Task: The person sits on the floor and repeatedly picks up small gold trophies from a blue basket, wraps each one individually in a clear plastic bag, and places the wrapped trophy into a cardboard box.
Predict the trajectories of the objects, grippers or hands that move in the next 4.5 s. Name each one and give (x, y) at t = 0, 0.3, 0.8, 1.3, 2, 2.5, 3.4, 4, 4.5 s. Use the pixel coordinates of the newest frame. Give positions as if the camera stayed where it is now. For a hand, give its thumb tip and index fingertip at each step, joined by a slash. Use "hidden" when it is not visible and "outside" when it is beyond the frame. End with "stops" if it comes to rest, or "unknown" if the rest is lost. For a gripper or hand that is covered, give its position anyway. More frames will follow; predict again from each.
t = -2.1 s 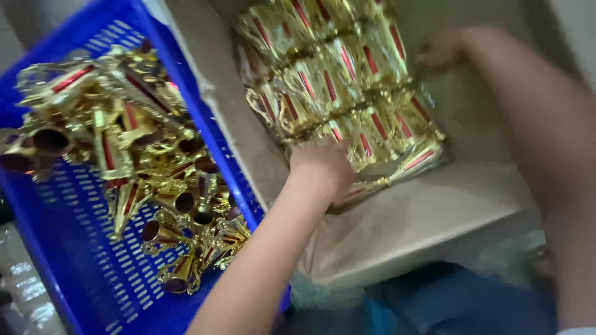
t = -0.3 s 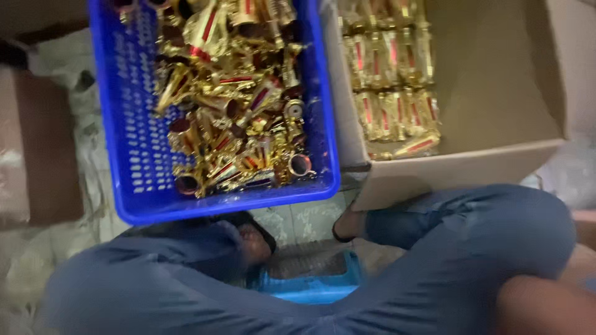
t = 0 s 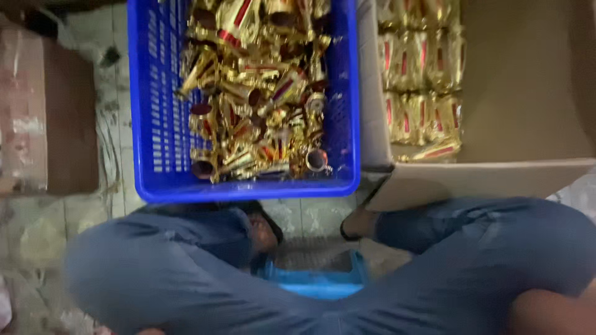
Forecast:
gold trophy with red stripes: hidden hidden hidden hidden hidden (306, 120) (417, 256) (409, 215) (411, 220)
clear plastic bag: hidden hidden hidden hidden hidden (137, 259) (336, 128) (321, 139) (346, 166)

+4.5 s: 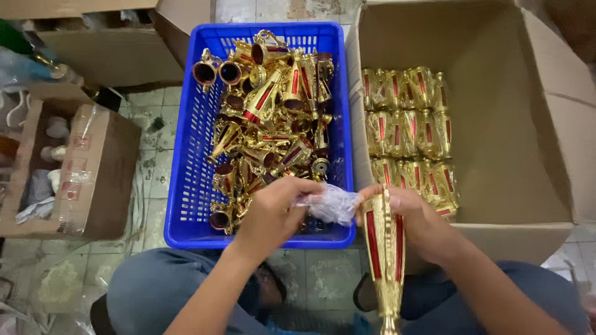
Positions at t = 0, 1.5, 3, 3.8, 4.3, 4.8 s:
gold trophy with red stripes: (385, 251) (364, 239) (317, 195) (336, 200) (354, 199) (360, 198)
clear plastic bag: (331, 205) (315, 193) (311, 193) (355, 192) (354, 192) (359, 191)
left hand: (313, 199)/(322, 192) (283, 208)/(291, 189) (337, 233)/(355, 196) (312, 191)/(300, 178) (303, 190)/(296, 171) (263, 160)/(264, 153)
right hand: (386, 196)/(351, 206) (351, 233)/(361, 208) (325, 201)/(328, 186) (342, 194)/(361, 155) (370, 187)/(376, 141) (372, 182)/(372, 150)

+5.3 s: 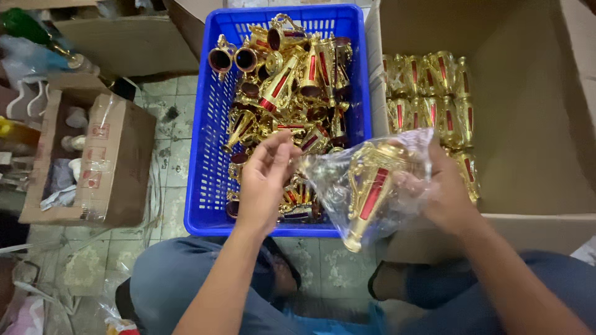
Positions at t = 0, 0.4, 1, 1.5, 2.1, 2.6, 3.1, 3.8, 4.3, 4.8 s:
gold trophy with red stripes: (372, 193) (356, 220) (350, 211) (342, 218) (336, 210) (332, 227) (324, 225) (344, 248) (363, 254) (352, 239)
clear plastic bag: (371, 186) (358, 213) (355, 203) (346, 208) (341, 197) (351, 211) (339, 203) (355, 232) (378, 244) (362, 216)
left hand: (288, 145)/(294, 136) (368, 208)/(362, 183) (355, 180)/(349, 173) (313, 173)/(345, 156) (323, 179)/(329, 189) (329, 186)/(306, 212) (322, 184)/(325, 186) (345, 204)/(347, 170) (370, 228)/(349, 237) (355, 207)/(347, 220)
right hand: (394, 185)/(393, 147) (348, 227)/(341, 194) (344, 196)/(341, 183) (337, 203)/(328, 192) (371, 189)/(360, 179) (392, 193)/(390, 193) (375, 225)/(384, 229) (347, 232)/(347, 162) (375, 199)/(362, 183) (376, 220)/(367, 206)

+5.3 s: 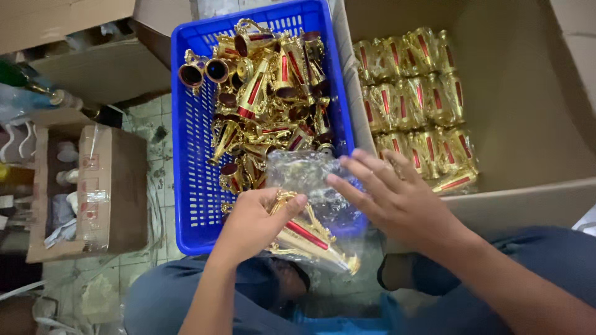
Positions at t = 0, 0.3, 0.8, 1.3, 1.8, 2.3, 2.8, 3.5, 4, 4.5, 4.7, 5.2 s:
gold trophy with red stripes: (305, 234) (288, 231) (305, 199) (358, 178) (348, 186) (332, 187) (336, 235) (330, 241) (332, 201) (326, 196) (323, 195) (323, 180)
clear plastic bag: (312, 207) (309, 215) (327, 198) (362, 178) (351, 185) (334, 184) (336, 230) (329, 237) (333, 197) (327, 191) (325, 189) (323, 178)
left hand: (306, 196)/(286, 221) (294, 210)/(288, 218) (310, 204)/(311, 189) (314, 181)/(376, 228) (310, 163)/(330, 151) (327, 172)/(337, 187) (343, 197)/(350, 217) (329, 215)/(323, 236) (327, 183)/(337, 195) (324, 173)/(329, 175) (324, 171)/(328, 174) (321, 170)/(321, 169)
right hand: (366, 187)/(329, 177) (362, 213)/(347, 191) (372, 194)/(389, 203) (392, 191)/(410, 198) (391, 181)/(413, 190) (338, 200)/(348, 221) (344, 183)/(354, 207) (329, 213)/(325, 197) (331, 188)/(328, 168) (329, 183)/(346, 170) (329, 176)/(333, 165) (333, 167)/(317, 158)

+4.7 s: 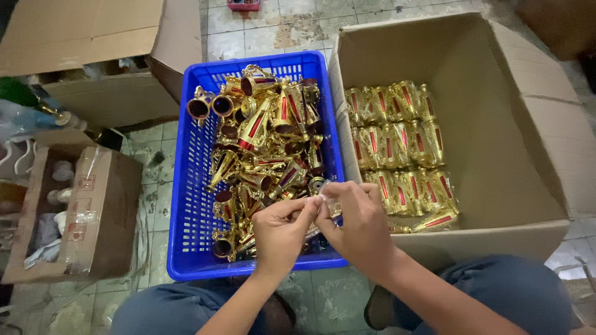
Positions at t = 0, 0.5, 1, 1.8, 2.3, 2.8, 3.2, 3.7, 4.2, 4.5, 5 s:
gold trophy with red stripes: (315, 221) (317, 209) (324, 216) (322, 221) (317, 190) (321, 188) (319, 190) (319, 183) (295, 184) (358, 173) (474, 99)
clear plastic bag: (317, 216) (317, 207) (325, 214) (322, 219) (317, 188) (321, 186) (320, 188) (319, 180) (297, 180) (357, 171) (475, 98)
left hand: (316, 200)/(320, 203) (313, 199)/(314, 198) (318, 201)/(315, 199) (320, 208)/(315, 215) (308, 200)/(299, 203) (317, 212)/(310, 209) (314, 212)/(309, 215) (306, 210)/(289, 184) (308, 204)/(286, 193) (355, 257)/(338, 208) (335, 276)/(341, 222)
right hand: (321, 204)/(325, 194) (324, 197)/(311, 187) (322, 211)/(324, 190) (326, 210)/(323, 212) (334, 183)/(344, 195) (338, 178)/(346, 188) (335, 172)/(336, 186) (355, 170)/(356, 183) (334, 196)/(347, 175) (336, 193)/(349, 163) (432, 106)/(533, 93)

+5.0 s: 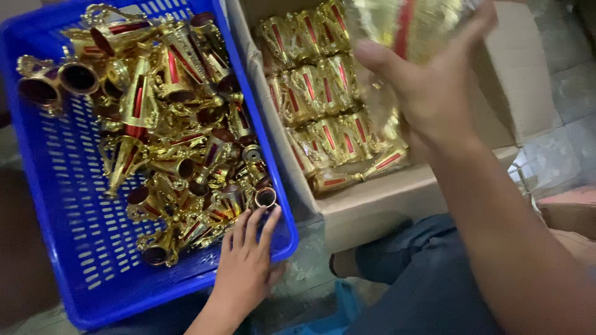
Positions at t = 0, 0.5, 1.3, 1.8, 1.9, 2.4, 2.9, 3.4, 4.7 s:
gold trophy with red stripes: (410, 33) (326, 139) (306, 143) (312, 145) (312, 145) (312, 145) (312, 145) hidden hidden
clear plastic bag: (412, 31) (326, 139) (306, 143) (312, 145) (312, 145) (312, 145) (312, 145) hidden hidden
gold trophy with red stripes: (214, 154) (214, 154) (214, 154) (214, 154) (214, 154) (214, 154) (215, 155) (76, 235) outside
left hand: (284, 266)/(277, 210) (278, 269)/(280, 236) (281, 280)/(275, 246) (288, 266)/(274, 250) (288, 261)/(273, 249) (226, 203)/(214, 192) (222, 169)/(213, 138) (116, 250)/(44, 245) (39, 203)/outside
right hand: (356, 45)/(488, 3) (322, 133)/(339, 134) (301, 143)/(321, 126) (321, 117)/(329, 114) (326, 99)/(336, 89) (338, 190)/(328, 171) (329, 190)/(318, 167) (308, 179)/(295, 167) (222, 160)/(213, 140)

